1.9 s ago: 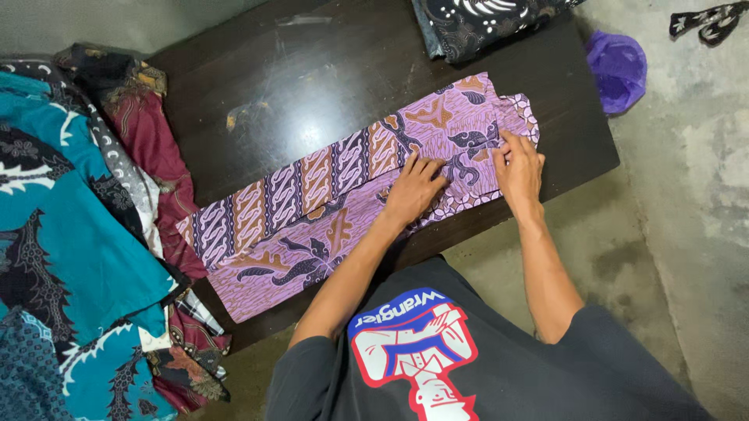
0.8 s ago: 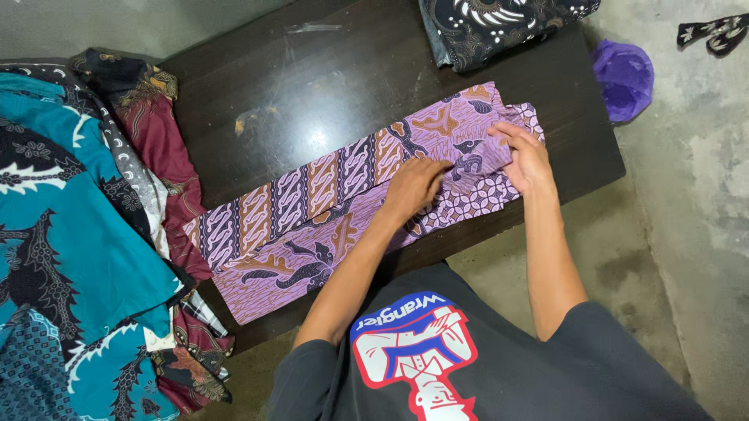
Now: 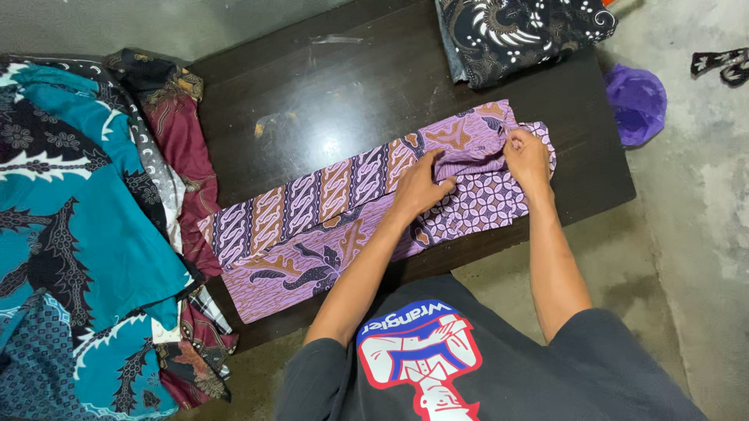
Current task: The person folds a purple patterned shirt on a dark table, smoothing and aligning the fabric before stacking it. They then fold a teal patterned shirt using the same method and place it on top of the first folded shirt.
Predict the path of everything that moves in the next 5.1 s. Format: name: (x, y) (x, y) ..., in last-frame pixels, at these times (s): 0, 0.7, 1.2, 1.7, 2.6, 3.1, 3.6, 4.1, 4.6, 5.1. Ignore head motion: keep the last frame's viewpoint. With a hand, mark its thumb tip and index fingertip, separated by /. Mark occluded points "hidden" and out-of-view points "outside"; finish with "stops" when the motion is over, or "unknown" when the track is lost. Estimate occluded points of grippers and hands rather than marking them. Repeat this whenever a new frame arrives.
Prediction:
purple batik shirt: (377, 210) (377, 210) (373, 210) (370, 210) (375, 207) (372, 204) (358, 213) (359, 217) (368, 211) (367, 209)
left hand: (452, 176)/(438, 150) (435, 155)/(424, 154) (441, 146)/(434, 134) (430, 142)/(424, 135) (449, 159)/(450, 139) (446, 174)/(439, 139) (417, 187)/(403, 152) (276, 233)/(244, 212) (233, 253)/(198, 250) (233, 249)/(214, 249)
right hand: (508, 139)/(508, 138) (492, 137)/(497, 136) (475, 132)/(476, 116) (486, 130)/(486, 119) (467, 149)/(470, 132) (450, 163)/(464, 130) (444, 163)/(457, 130) (348, 198)/(350, 161) (295, 220)/(293, 186) (273, 248)/(270, 213)

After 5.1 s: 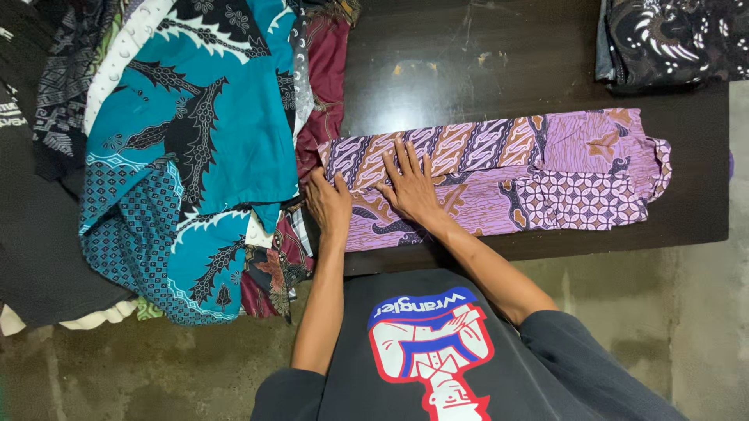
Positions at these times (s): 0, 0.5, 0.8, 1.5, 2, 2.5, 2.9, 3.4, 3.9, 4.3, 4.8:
purple batik shirt: (486, 178) (487, 181) (490, 181) (522, 163) (521, 172) (516, 168) (523, 166) (529, 155) stops
left hand: (339, 175)/(322, 169) (349, 178)/(335, 181) (361, 173)/(346, 166) (466, 200)/(458, 184) (521, 200)/(517, 177) (524, 202)/(520, 182) (525, 206)/(530, 197) (499, 190)/(497, 171) (489, 184)/(489, 165) (474, 180)/(476, 165) (475, 170)/(478, 165)
right hand: (377, 187)/(386, 153) (380, 185)/(388, 151) (387, 169)/(393, 144) (455, 127)/(452, 123) (504, 139)/(504, 129) (518, 134)/(521, 134) (520, 131)/(527, 121) (512, 177)/(519, 171) (516, 182)/(522, 179) (515, 184)/(525, 176) (512, 180)/(525, 173)

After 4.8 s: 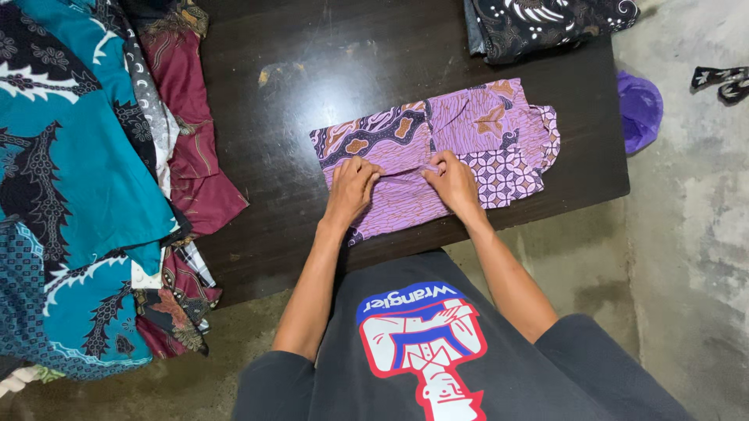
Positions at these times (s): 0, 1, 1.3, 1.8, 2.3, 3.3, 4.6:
purple batik shirt: (428, 152) (424, 149) (427, 148) (427, 147) (430, 148) (443, 158) (358, 133)
left hand: (378, 174)/(379, 168) (419, 178)/(405, 158) (418, 177)/(404, 164) (419, 182)/(399, 167) (410, 176)/(400, 156) (381, 171)/(365, 137) (359, 205)/(335, 174)
right hand: (424, 174)/(436, 164) (425, 153)/(432, 155) (426, 160)/(437, 161) (424, 161)/(435, 164) (430, 153)/(437, 149) (393, 170)/(408, 137) (370, 193)/(372, 151)

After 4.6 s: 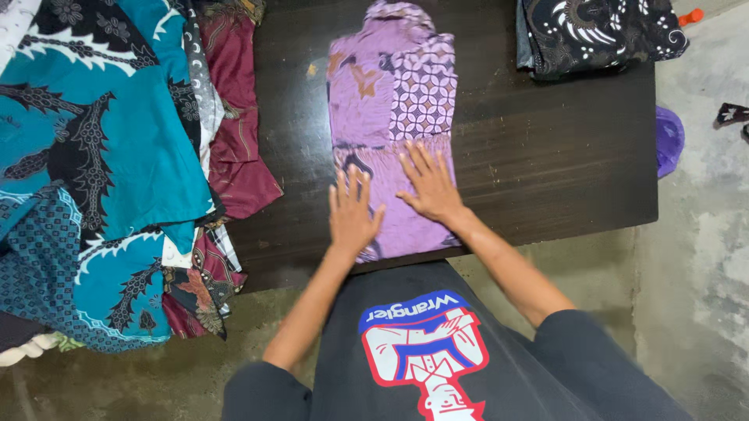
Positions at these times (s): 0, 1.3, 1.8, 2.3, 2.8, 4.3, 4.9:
purple batik shirt: (392, 134) (392, 137) (396, 180) (404, 166) (399, 150) (394, 145) (392, 151)
left hand: (384, 205)/(365, 172) (371, 257)/(369, 248) (370, 255)/(372, 243) (347, 143)/(340, 139) (348, 114)/(338, 110) (361, 160)/(330, 144) (361, 154)/(348, 151)
right hand: (396, 195)/(402, 153) (443, 243)/(448, 235) (454, 237)/(451, 230) (450, 137)/(451, 122) (439, 103)/(444, 93) (392, 165)/(409, 129) (387, 162)/(409, 126)

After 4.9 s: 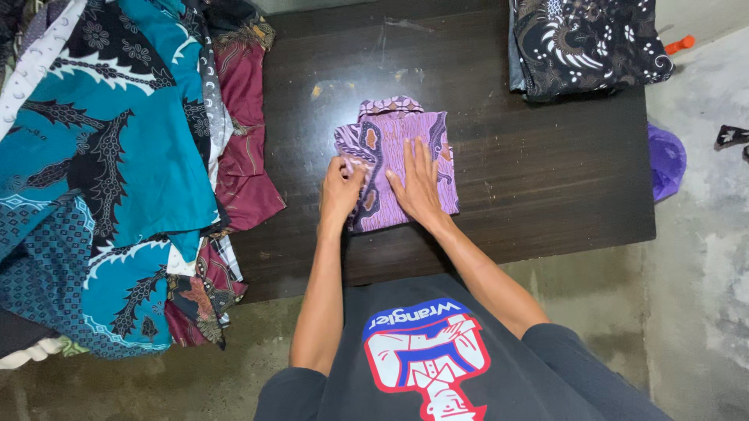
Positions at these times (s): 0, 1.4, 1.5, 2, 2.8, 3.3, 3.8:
purple batik shirt: (393, 164) (383, 156) (382, 159) (394, 145) (391, 157) (451, 147) (622, 60)
left hand: (363, 166)/(351, 163) (366, 158)/(342, 131) (366, 160)/(341, 133) (383, 186)/(372, 154) (355, 167)/(330, 153) (408, 144)/(397, 136) (572, 43)/(551, 36)
right hand: (389, 174)/(409, 140) (391, 169)/(403, 139) (390, 173)/(403, 141) (387, 184)/(391, 154) (425, 167)/(451, 145) (494, 136)/(504, 129) (677, 47)/(679, 46)

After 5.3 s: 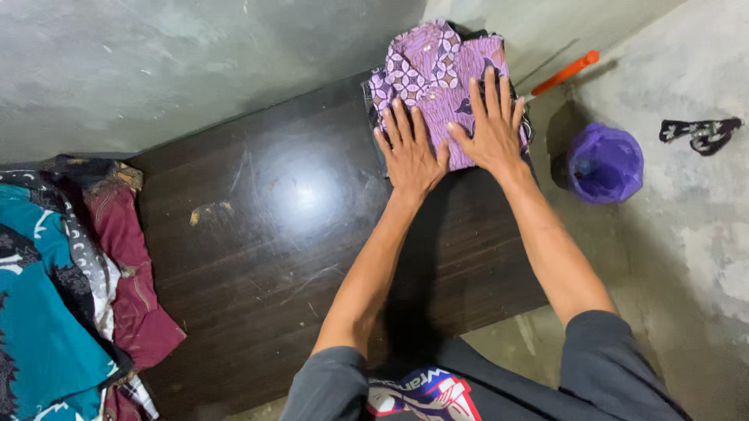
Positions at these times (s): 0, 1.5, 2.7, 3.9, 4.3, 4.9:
teal batik shirt: (44, 306) (44, 306) (141, 304) (328, 277) (276, 251) (300, 242)
white crescent-print shirt: (103, 287) (103, 287) (103, 287) (103, 287) (103, 287) (6, 312)
left hand: (445, 137)/(412, 102) (351, 203)/(322, 174) (229, 259)/(204, 237) (320, 285)/(330, 265) (211, 213)/(200, 205) (147, 266)/(136, 261)
right hand: (450, 128)/(475, 80) (349, 210)/(354, 178) (181, 232)/(195, 220) (388, 168)/(387, 161) (305, 176)/(309, 157) (335, 211)/(350, 182)

